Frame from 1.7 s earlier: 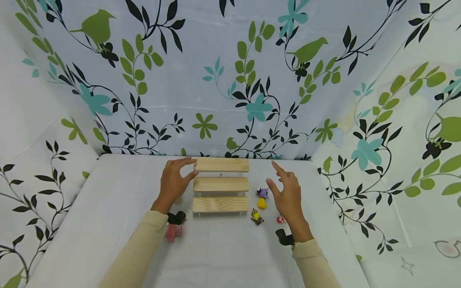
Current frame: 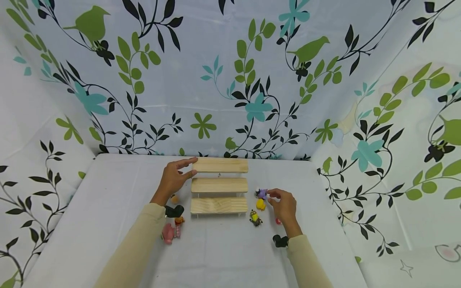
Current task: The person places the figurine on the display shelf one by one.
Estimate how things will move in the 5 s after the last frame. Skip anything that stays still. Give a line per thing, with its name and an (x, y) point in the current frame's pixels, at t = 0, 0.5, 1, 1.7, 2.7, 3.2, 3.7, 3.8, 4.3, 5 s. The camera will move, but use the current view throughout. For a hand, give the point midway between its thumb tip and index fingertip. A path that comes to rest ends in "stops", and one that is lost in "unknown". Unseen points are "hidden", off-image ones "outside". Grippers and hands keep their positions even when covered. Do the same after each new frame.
purple figurine: (261, 194) (260, 193) (253, 192) (252, 193) (252, 191) (257, 180) (257, 169) (257, 168) (246, 161) (239, 164)
right hand: (264, 194) (260, 195) (257, 188) (251, 185) (254, 187) (259, 178) (260, 167) (259, 165) (248, 159) (241, 161)

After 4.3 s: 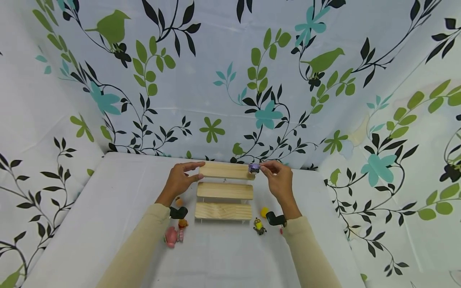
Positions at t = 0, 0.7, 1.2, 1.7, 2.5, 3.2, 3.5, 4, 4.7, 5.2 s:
right hand: (256, 165) (249, 167) (249, 166) (256, 167) (264, 185) (260, 205) (259, 212) (257, 219) (255, 224) (257, 221)

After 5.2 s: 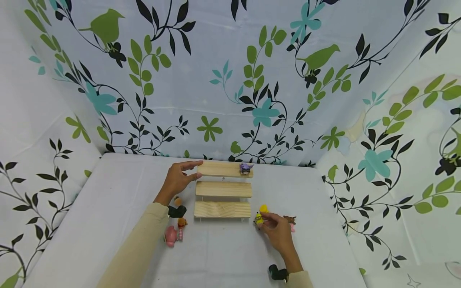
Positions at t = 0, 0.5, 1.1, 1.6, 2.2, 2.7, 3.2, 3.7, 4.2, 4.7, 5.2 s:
yellow-green figurine with dark limbs: (259, 220) (265, 208) (263, 190) (256, 173) (243, 163) (232, 161) (228, 164) stops
right hand: (256, 219) (260, 207) (259, 187) (252, 173) (239, 161) (227, 160) (223, 163) stops

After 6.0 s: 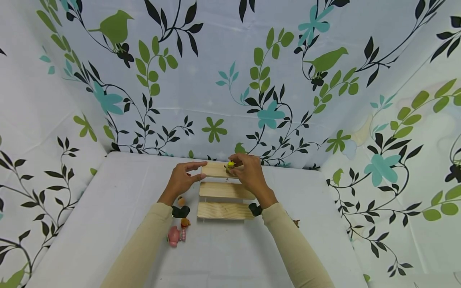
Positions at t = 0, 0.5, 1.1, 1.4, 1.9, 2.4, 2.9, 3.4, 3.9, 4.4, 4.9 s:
right hand: (225, 165) (228, 163) (245, 162) (258, 168) (264, 184) (263, 198) (263, 206) (259, 206) (264, 205) (266, 209) (266, 208)

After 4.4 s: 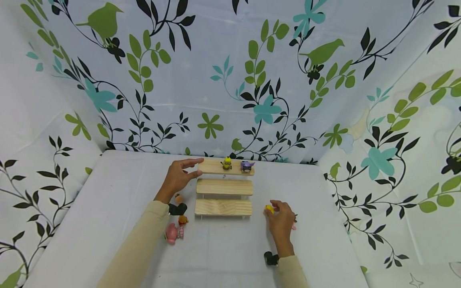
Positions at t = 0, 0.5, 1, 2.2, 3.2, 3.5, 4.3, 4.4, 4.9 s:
yellow duck figurine: (269, 209) (269, 207) (270, 191) (244, 160) (215, 157) (210, 159) (207, 166) stops
right hand: (264, 205) (264, 204) (265, 189) (242, 158) (211, 156) (206, 159) (204, 164) stops

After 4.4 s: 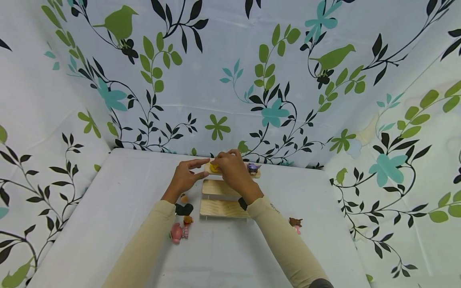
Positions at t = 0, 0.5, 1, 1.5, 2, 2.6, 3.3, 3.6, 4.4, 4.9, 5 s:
left hand: (206, 166) (206, 166) (206, 166) (206, 166) (206, 166) (206, 166) (199, 166) (190, 174) (183, 196) stops
right hand: (211, 166) (212, 164) (225, 158) (249, 159) (259, 173) (252, 187) stops

